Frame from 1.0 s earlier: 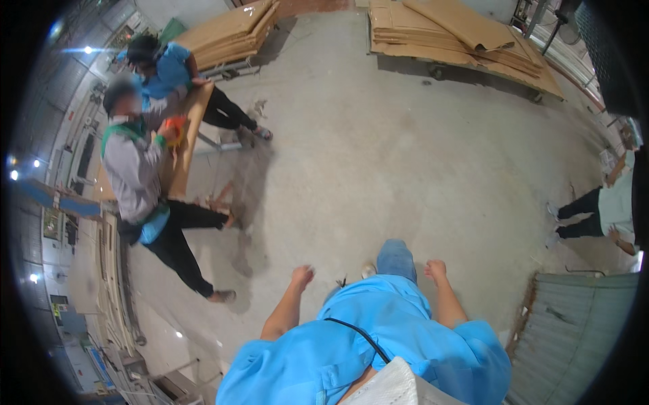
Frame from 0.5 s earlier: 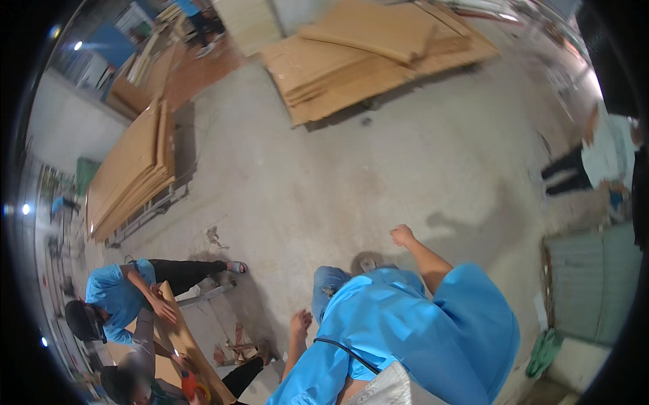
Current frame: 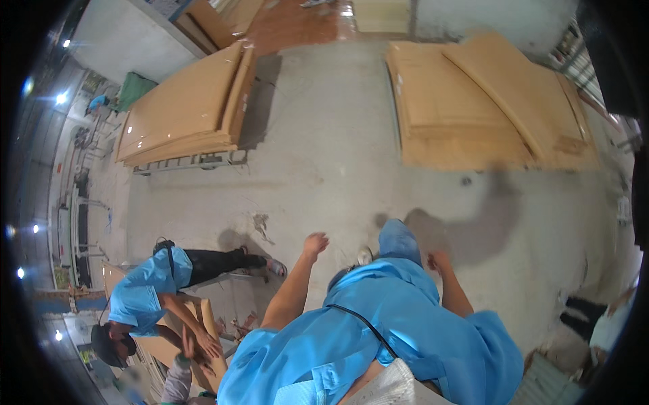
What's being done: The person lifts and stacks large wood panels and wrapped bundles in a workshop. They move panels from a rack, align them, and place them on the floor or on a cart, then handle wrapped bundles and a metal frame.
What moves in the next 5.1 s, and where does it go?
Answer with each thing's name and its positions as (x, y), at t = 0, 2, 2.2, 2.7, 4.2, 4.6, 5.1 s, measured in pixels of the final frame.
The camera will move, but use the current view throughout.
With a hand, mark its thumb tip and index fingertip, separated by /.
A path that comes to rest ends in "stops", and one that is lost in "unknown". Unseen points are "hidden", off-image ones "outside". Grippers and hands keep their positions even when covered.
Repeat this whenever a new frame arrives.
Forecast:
wheeled cart stacked with flattened cardboard: (482, 106) (479, 115) (479, 119) (459, 114) (500, 126) stops
left hand: (325, 235)/(327, 236) (462, 65)/(468, 61) (463, 66)/(469, 63) (468, 64)/(473, 61) (527, 207)/(523, 210) (582, 224)/(578, 224) (593, 149)/(588, 148)
right hand: (429, 252)/(428, 256) (483, 96)/(492, 102) (480, 114)/(488, 124) (465, 146)/(453, 155) (455, 369)/(451, 363) (524, 311)/(518, 313) (611, 236)/(609, 239)

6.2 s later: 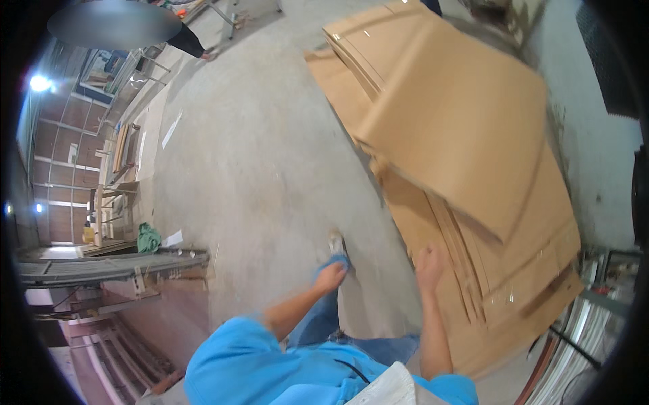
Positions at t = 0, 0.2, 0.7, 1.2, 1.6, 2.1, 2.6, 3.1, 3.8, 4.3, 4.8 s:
wheeled cart stacked with flattened cardboard: (456, 167) (456, 167) (456, 167) (365, 57) (359, 72) (326, 95) (277, 114) (248, 125) (265, 108) (263, 113) (272, 109)
left hand: (346, 272)/(344, 267) (266, 247)/(265, 245) (242, 197)/(244, 203) (252, 143)/(253, 142) (245, 141)/(247, 140) (238, 172)/(240, 171) (219, 231)/(220, 230) (198, 227)/(200, 225) (163, 163)/(166, 159) (167, 134)/(170, 134) (176, 111)/(181, 108)
right hand: (423, 250)/(429, 246) (334, 193)/(340, 188) (293, 63)/(300, 61) (311, 60)/(317, 61) (294, 77)/(301, 77) (265, 106)/(271, 105) (242, 128)/(247, 122) (227, 147)/(233, 135) (237, 120)/(245, 125) (230, 124)/(235, 127) (227, 124)/(233, 128)

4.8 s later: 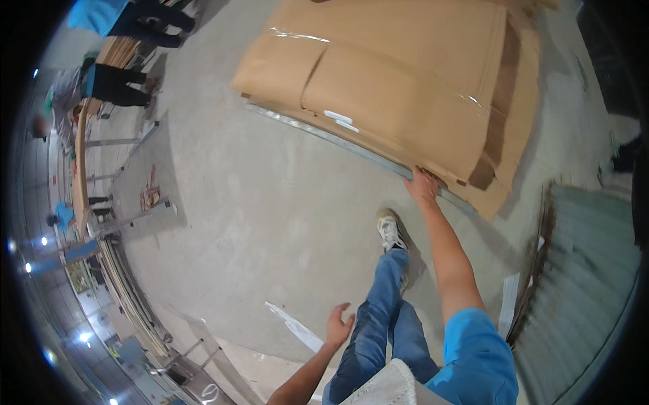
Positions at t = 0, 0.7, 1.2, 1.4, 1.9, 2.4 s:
wheeled cart stacked with flattened cardboard: (406, 66) (392, 60) (399, 89) (388, 95) (409, 142) (409, 206)
left hand: (353, 317)/(347, 305) (327, 139)/(349, 95) (345, 184)/(354, 137) (349, 209)/(360, 163) (378, 285)/(391, 253) (390, 323)/(401, 301)
right hand: (405, 182)/(415, 168) (416, 181)/(420, 169) (423, 200)/(427, 186) (428, 213)/(434, 202) (381, 261)/(382, 257) (390, 286)/(387, 286)

